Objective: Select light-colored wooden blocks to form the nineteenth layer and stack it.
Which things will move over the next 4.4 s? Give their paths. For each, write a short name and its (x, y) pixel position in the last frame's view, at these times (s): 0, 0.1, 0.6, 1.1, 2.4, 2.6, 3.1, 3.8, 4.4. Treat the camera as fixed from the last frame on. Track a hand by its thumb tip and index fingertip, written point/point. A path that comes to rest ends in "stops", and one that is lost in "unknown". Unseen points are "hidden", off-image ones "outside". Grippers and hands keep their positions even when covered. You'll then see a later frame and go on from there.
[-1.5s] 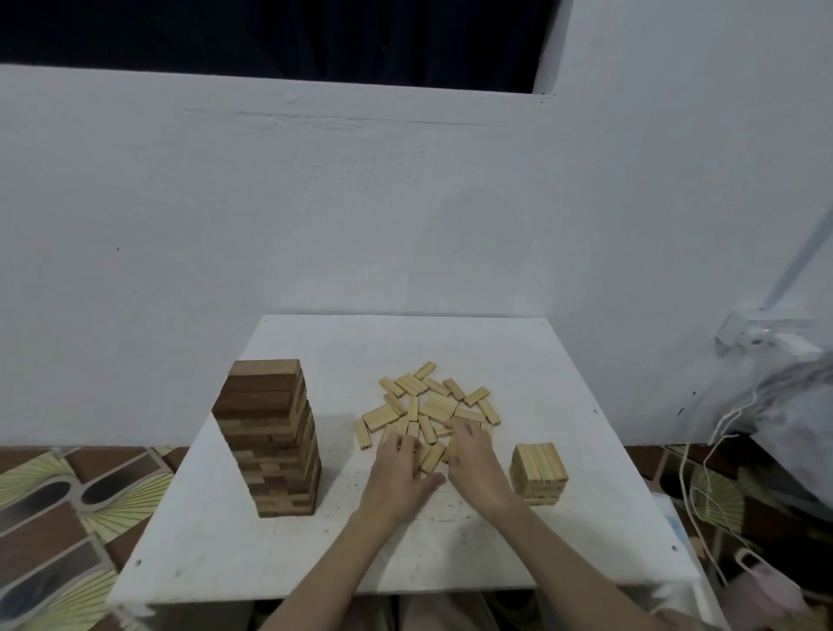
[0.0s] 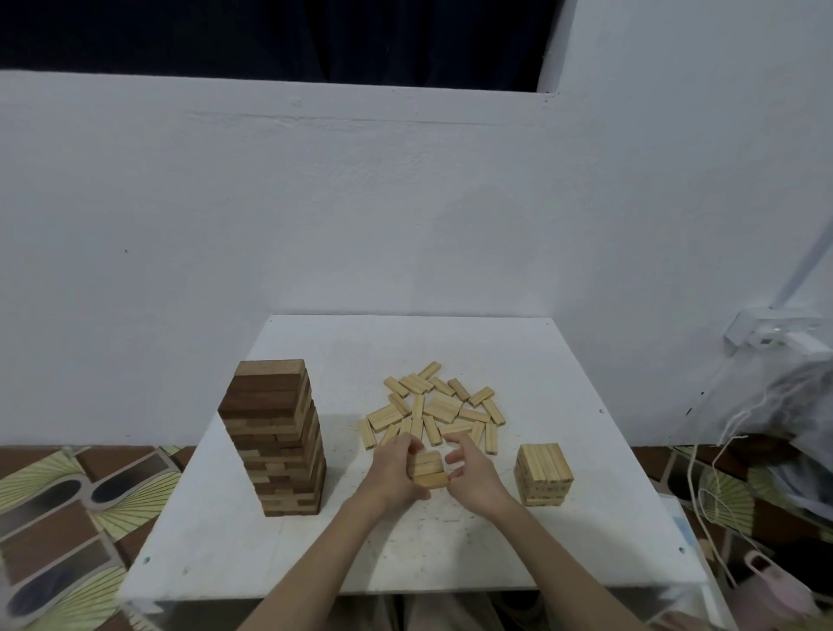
row of three light wooden blocks: (428, 470) (429, 471) (428, 471) (428, 470) (428, 469) (428, 469) (429, 469) (434, 460) (498, 420)
left hand: (431, 495)/(423, 450) (429, 495)/(424, 452) (424, 493)/(410, 453) (421, 484)/(409, 452) (421, 491)/(418, 443) (420, 490)/(417, 445) (418, 489)/(418, 444) (434, 483)/(424, 431) (497, 442)/(483, 388)
right hand: (450, 482)/(442, 437) (448, 484)/(440, 438) (449, 487)/(444, 433) (444, 483)/(445, 434) (440, 490)/(431, 422) (441, 491)/(428, 422) (442, 490)/(423, 426) (446, 478)/(427, 411) (511, 437)/(493, 366)

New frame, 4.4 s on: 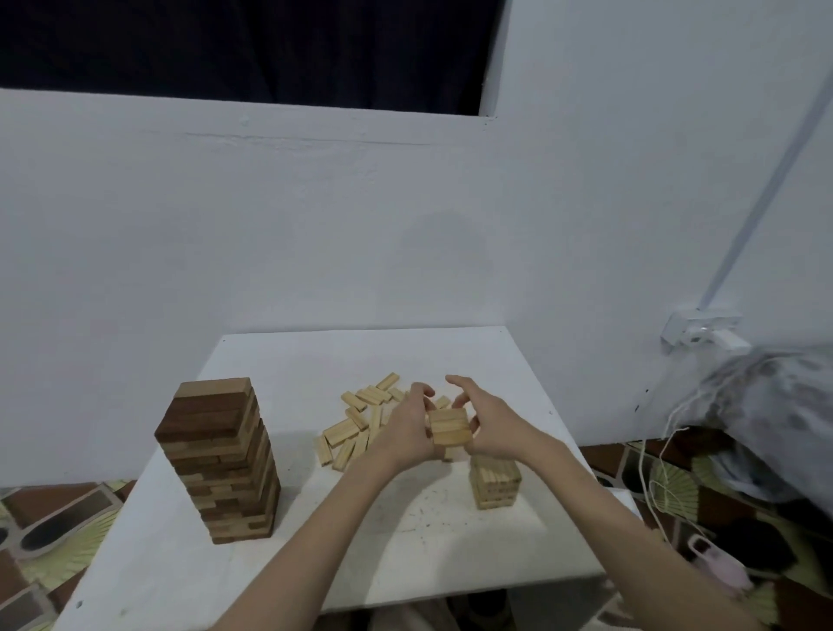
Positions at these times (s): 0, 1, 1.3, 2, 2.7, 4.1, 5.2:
row of three light wooden blocks: (450, 427) (502, 456) stops
left hand: (450, 449)/(436, 397) (506, 477)/(485, 419) (502, 476)/(484, 421) (502, 482)/(480, 420) (448, 397)/(469, 453) (430, 419)/(457, 464) (498, 518)/(467, 453)
right hand: (463, 442)/(444, 374) (509, 473)/(492, 399) (506, 474)/(491, 401) (506, 478)/(493, 404) (523, 380)/(521, 428) (535, 397)/(535, 449) (517, 519)/(509, 457)

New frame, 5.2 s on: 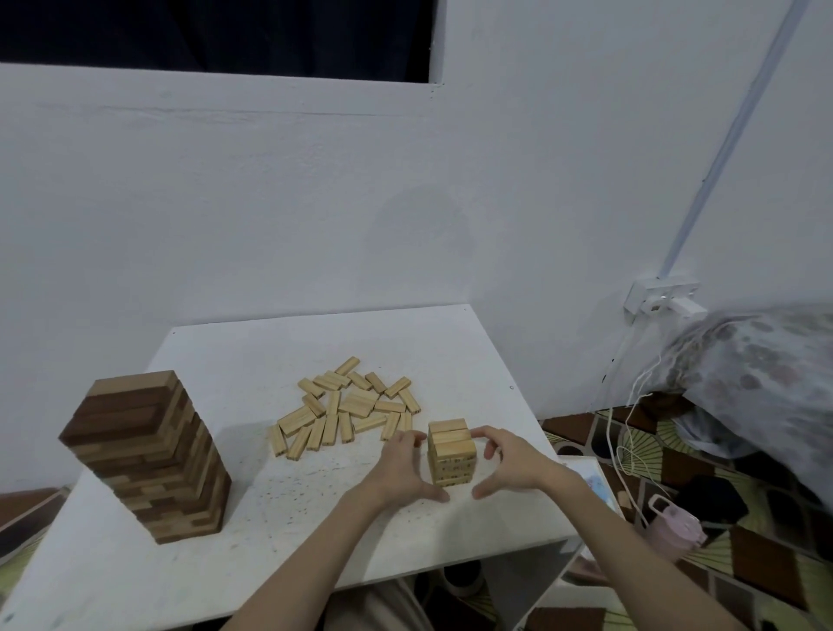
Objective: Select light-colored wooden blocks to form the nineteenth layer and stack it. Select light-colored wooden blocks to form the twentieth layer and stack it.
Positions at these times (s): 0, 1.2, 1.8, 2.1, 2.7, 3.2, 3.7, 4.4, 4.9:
row of three light wooden blocks: (331, 431) (331, 431) (331, 431) (331, 431) (331, 431) (331, 431) (311, 435) (323, 440) (326, 444)
left hand: (452, 495)/(423, 433) (441, 493)/(426, 438) (415, 393)/(450, 437) (422, 386)/(476, 439) (396, 372)/(410, 395) (302, 415)/(305, 405) (297, 450)/(303, 433) (320, 457)/(316, 412) (318, 466)/(318, 450)
right hand: (471, 495)/(466, 434) (483, 484)/(466, 436) (471, 374)/(463, 431) (466, 380)/(432, 438) (455, 368)/(449, 400) (356, 405)/(348, 402) (334, 456)/(316, 431) (353, 463)/(326, 417) (351, 467)/(324, 418)

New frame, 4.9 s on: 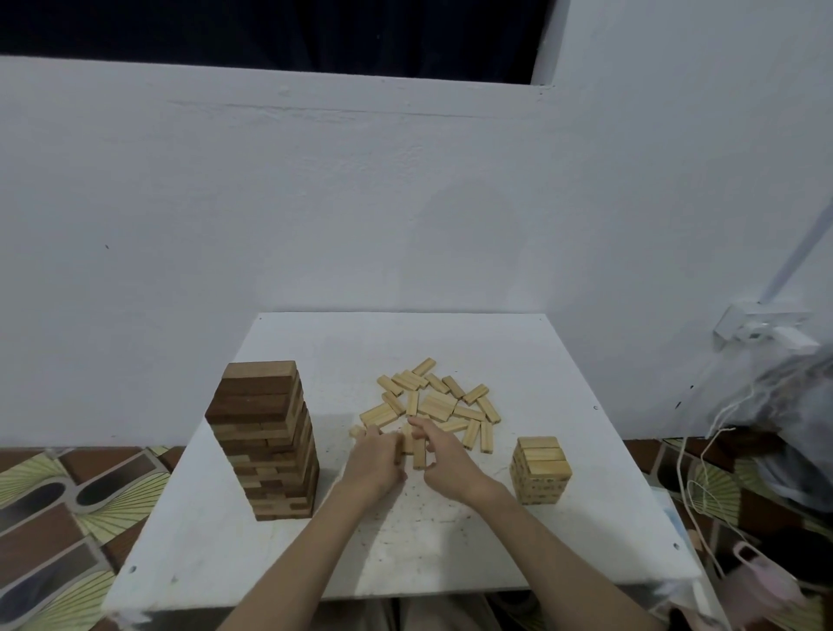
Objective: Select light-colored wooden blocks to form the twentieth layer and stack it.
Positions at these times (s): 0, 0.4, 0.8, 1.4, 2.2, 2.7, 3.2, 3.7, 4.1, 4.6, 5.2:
row of three light wooden blocks: (410, 445) (414, 453) (423, 465) (425, 471) (424, 470) (424, 470) (423, 471) (444, 432) (509, 427) (549, 447) (546, 450)
left hand: (400, 466)/(400, 449) (422, 488)/(403, 416) (418, 487)/(416, 422) (427, 498)/(414, 427) (432, 496)/(410, 426) (434, 492)/(411, 426) (435, 493)/(409, 425) (453, 453)/(423, 386) (522, 445)/(484, 371) (573, 467)/(522, 393) (566, 470)/(520, 399)
right hand: (434, 471)/(408, 418) (440, 476)/(421, 421) (435, 481)/(424, 423) (430, 495)/(424, 425) (425, 495)/(421, 424) (422, 491)/(421, 427) (426, 493)/(423, 422) (447, 453)/(436, 385) (515, 448)/(498, 372) (554, 470)/(538, 394) (550, 474)/(538, 400)

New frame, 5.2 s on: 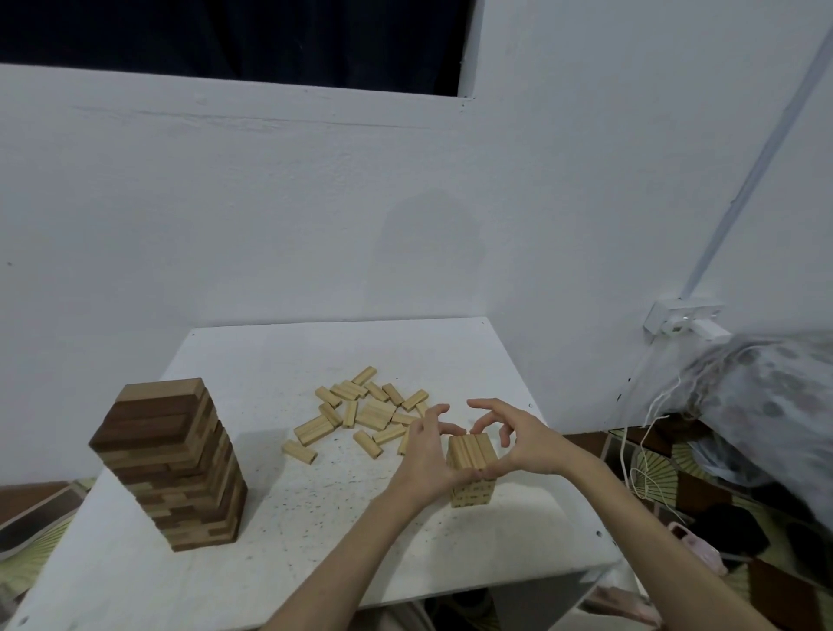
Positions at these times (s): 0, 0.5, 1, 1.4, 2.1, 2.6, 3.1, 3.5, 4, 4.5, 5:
left hand: (491, 469)/(449, 402) (488, 472)/(451, 406) (431, 398)/(430, 415) (437, 395)/(452, 447) (442, 389)/(463, 440) (444, 390)/(460, 441) (436, 399)/(464, 446) (444, 434)/(424, 426) (475, 497)/(434, 407) (480, 489)/(437, 408) (479, 483)/(438, 408)
right hand: (478, 475)/(466, 402) (477, 475)/(466, 402) (488, 397)/(495, 404) (488, 375)/(495, 410) (486, 376)/(493, 405) (488, 378)/(493, 408) (492, 381)/(494, 417) (491, 396)/(504, 406) (474, 497)/(453, 396) (467, 484)/(444, 399) (463, 483)/(442, 400)

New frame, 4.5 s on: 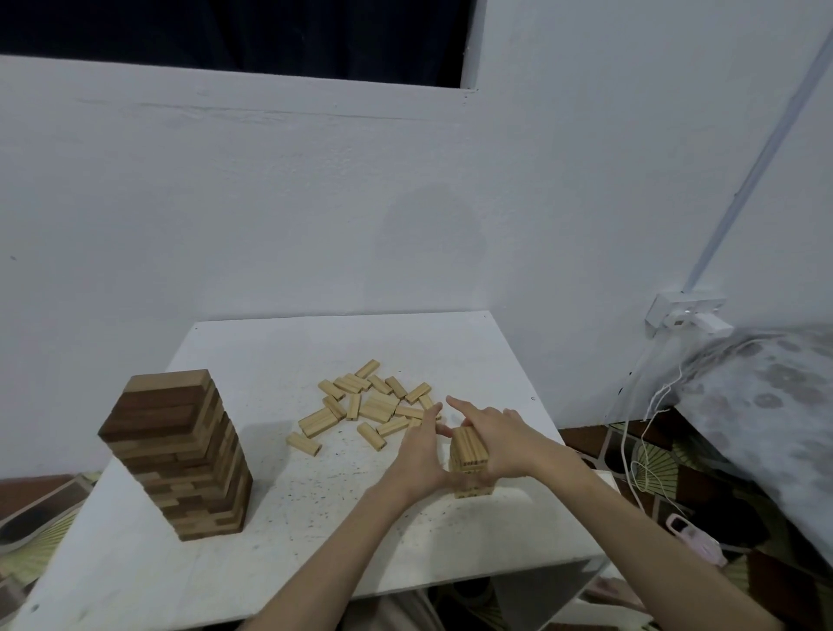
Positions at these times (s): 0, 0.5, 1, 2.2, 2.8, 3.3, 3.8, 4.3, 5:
left hand: (484, 480)/(440, 400) (482, 474)/(442, 400) (472, 487)/(435, 403) (476, 476)/(452, 418) (481, 471)/(453, 413) (479, 470)/(459, 418) (480, 473)/(457, 415) (478, 472)/(457, 418) (316, 452)/(321, 439)
right hand: (471, 475)/(447, 391) (467, 474)/(446, 393) (461, 478)/(441, 392) (496, 476)/(478, 414) (484, 469)/(475, 415) (480, 467)/(476, 418) (476, 469)/(475, 414) (470, 472)/(471, 408) (370, 436)/(362, 426)

